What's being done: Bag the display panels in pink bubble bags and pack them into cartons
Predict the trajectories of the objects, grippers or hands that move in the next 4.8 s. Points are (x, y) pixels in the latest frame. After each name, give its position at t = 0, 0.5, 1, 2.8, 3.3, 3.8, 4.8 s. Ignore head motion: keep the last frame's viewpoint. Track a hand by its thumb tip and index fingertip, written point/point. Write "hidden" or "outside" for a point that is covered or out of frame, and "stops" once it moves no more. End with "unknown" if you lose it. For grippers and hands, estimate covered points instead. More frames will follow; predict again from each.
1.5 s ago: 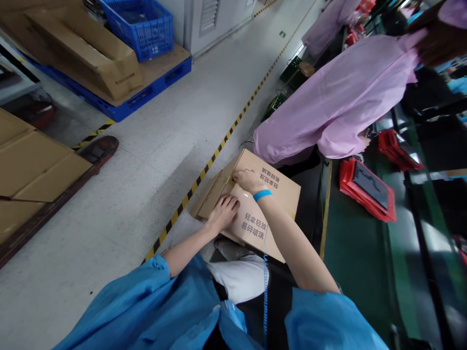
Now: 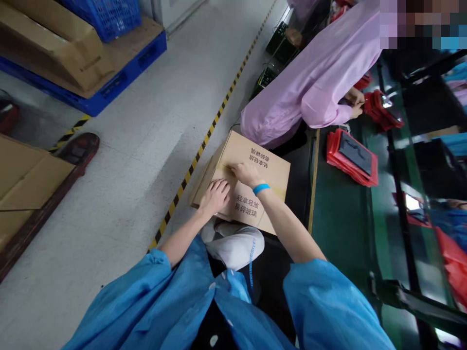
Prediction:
cardboard carton: (248, 183) (251, 184) (257, 198) (257, 206) (260, 196) (254, 213) (251, 200)
small cutter blade: (229, 168) (272, 183) hidden (337, 297) stops
left hand: (227, 193)/(231, 186) (226, 191)/(230, 185) (227, 190)/(230, 185) (246, 181)/(240, 183) (251, 175)/(241, 181) unknown
right hand: (235, 169)/(234, 170) (276, 186)/(274, 187) unknown

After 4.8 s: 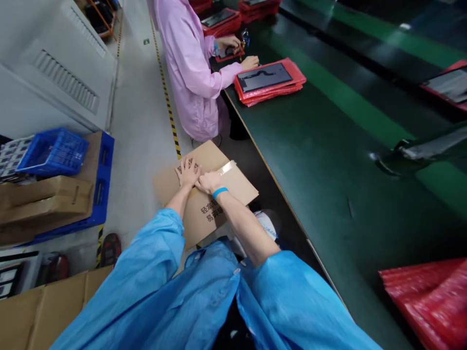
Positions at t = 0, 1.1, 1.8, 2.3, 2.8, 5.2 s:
cardboard carton: (206, 193) (213, 206) (208, 206) (210, 203) (205, 205) (209, 203)
left hand: (199, 164)/(193, 156) (210, 182)/(213, 187) (200, 187)/(196, 183) (201, 183)/(194, 180) unknown
right hand: (195, 181)/(202, 182) (211, 194)/(218, 180) (219, 183)/(225, 172) stops

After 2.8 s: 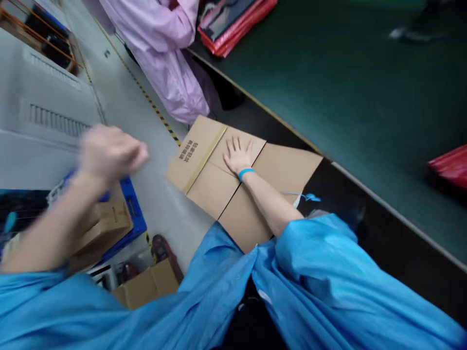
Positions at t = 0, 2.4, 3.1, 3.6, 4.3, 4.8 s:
cardboard carton: (223, 177) (225, 173) (211, 171) (215, 177) (218, 177) (220, 177)

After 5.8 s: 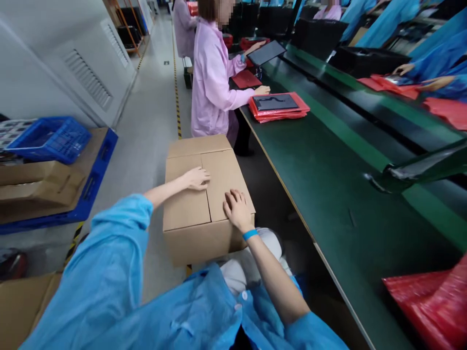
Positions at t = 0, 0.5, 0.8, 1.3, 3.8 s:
cardboard carton: (207, 197) (204, 201) (200, 198) (195, 199) (223, 194)
right hand: (225, 203)/(225, 195) (202, 208)/(211, 190) (211, 203)/(211, 185) (264, 174)/(270, 156) (297, 267)/(289, 263)

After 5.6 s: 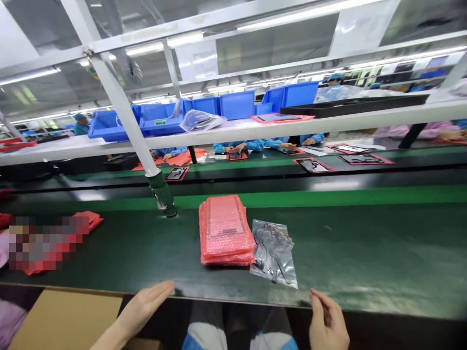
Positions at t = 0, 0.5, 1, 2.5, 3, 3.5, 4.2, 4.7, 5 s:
pink bubble bag: (226, 224) (226, 224) (226, 224) (204, 245) (180, 232) (167, 256) (174, 247) stops
display panel: hidden hidden hidden (201, 253) (233, 268) (205, 258) (173, 247) stops
black flex cable: hidden hidden hidden hidden hidden hidden hidden (266, 252) (241, 245)
right hand: (314, 295)/(310, 292) (299, 313)/(292, 306) (266, 268)/(262, 256) (236, 284)/(226, 280) (233, 287)/(232, 285) unknown

